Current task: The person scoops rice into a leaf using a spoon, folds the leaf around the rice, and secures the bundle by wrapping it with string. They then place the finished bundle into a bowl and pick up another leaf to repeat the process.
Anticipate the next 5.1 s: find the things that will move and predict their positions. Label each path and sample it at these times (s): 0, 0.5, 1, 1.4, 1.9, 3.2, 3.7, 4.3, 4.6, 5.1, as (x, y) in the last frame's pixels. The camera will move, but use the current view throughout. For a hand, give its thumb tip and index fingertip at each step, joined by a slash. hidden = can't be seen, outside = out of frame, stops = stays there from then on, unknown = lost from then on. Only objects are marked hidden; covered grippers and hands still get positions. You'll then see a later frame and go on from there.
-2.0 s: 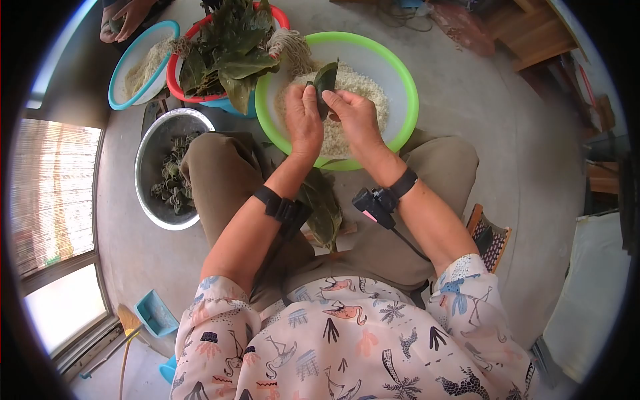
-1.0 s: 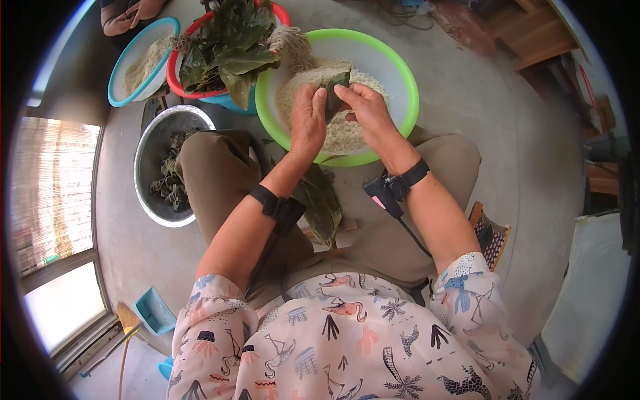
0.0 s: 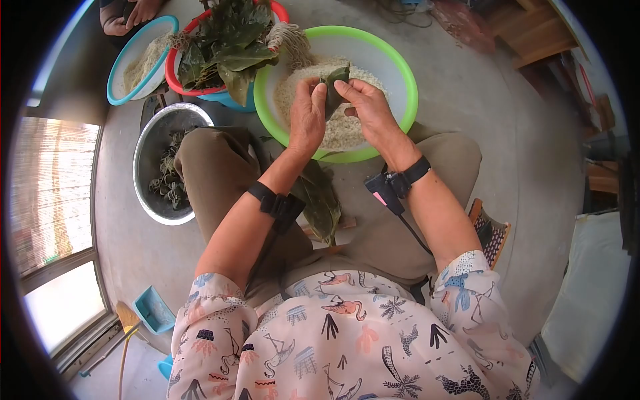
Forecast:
large green bamboo leaf: (335, 86) (334, 87) (330, 91) (330, 103) (328, 104) (342, 98) (360, 85) (331, 67) (301, 65) (291, 58)
left hand: (319, 85)/(320, 88) (321, 86)/(323, 94) (316, 85)/(326, 93) (318, 89)/(330, 100) (314, 87)/(330, 96) (313, 88)/(343, 100) (315, 96)/(318, 101) (330, 79)/(321, 58) (294, 65)/(309, 57) (279, 60)/(299, 52)
right hand: (340, 83)/(334, 91) (338, 84)/(334, 92) (356, 77)/(353, 65) (348, 84)/(341, 77) (342, 94)/(337, 90) (359, 72)/(360, 74) (375, 51)/(375, 53) (353, 51)/(344, 53) (332, 79)/(317, 54) (321, 80)/(300, 56)

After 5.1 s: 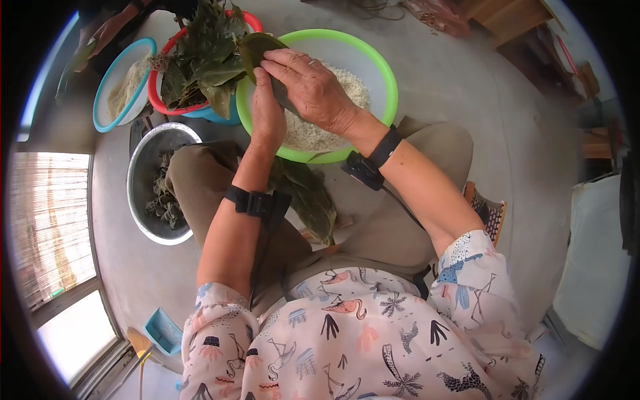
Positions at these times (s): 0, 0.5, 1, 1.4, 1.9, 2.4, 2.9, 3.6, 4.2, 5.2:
large green bamboo leaf: (265, 66) (261, 74) (250, 83) (238, 87) (237, 88) (237, 80) (239, 85) stops
white spoon: (314, 125) (314, 125) (314, 125) (314, 125) (316, 114) (314, 109) (326, 100) (335, 93) (296, 97) (322, 101)
left hand: (254, 70)/(273, 60) (231, 71)/(264, 58) (225, 77)/(239, 66) (219, 86)/(232, 76) (233, 89)/(236, 81) (236, 82)/(236, 73) (236, 89)/(231, 83) (232, 90)/(233, 80) (242, 91)/(227, 83) (212, 90)/(232, 78)
right hand: (296, 83)/(273, 63) (313, 115)/(297, 108) (312, 161)/(307, 153) (328, 112)/(327, 89) (327, 117)/(324, 104) (330, 124)/(333, 122) (336, 99)/(330, 97) (349, 101)/(348, 101) (308, 104)/(302, 111) (330, 108)/(328, 113)

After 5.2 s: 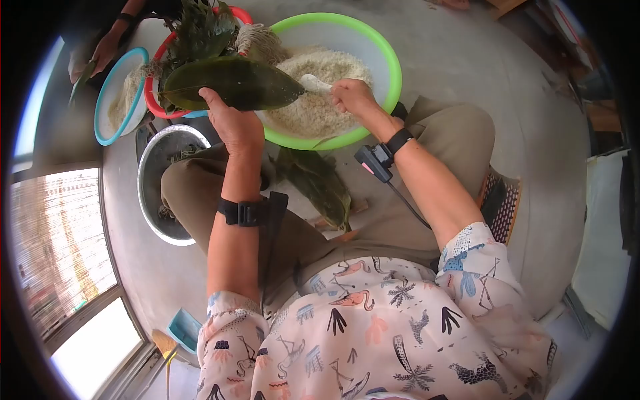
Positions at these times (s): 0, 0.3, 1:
white spoon: (319, 86) (313, 98) (315, 93)
left hand: (202, 90)/(222, 74) (216, 83)/(224, 75) (198, 81)/(218, 67)
right hand: (331, 92)/(329, 98) (323, 103)/(323, 110) (331, 96)/(329, 101)

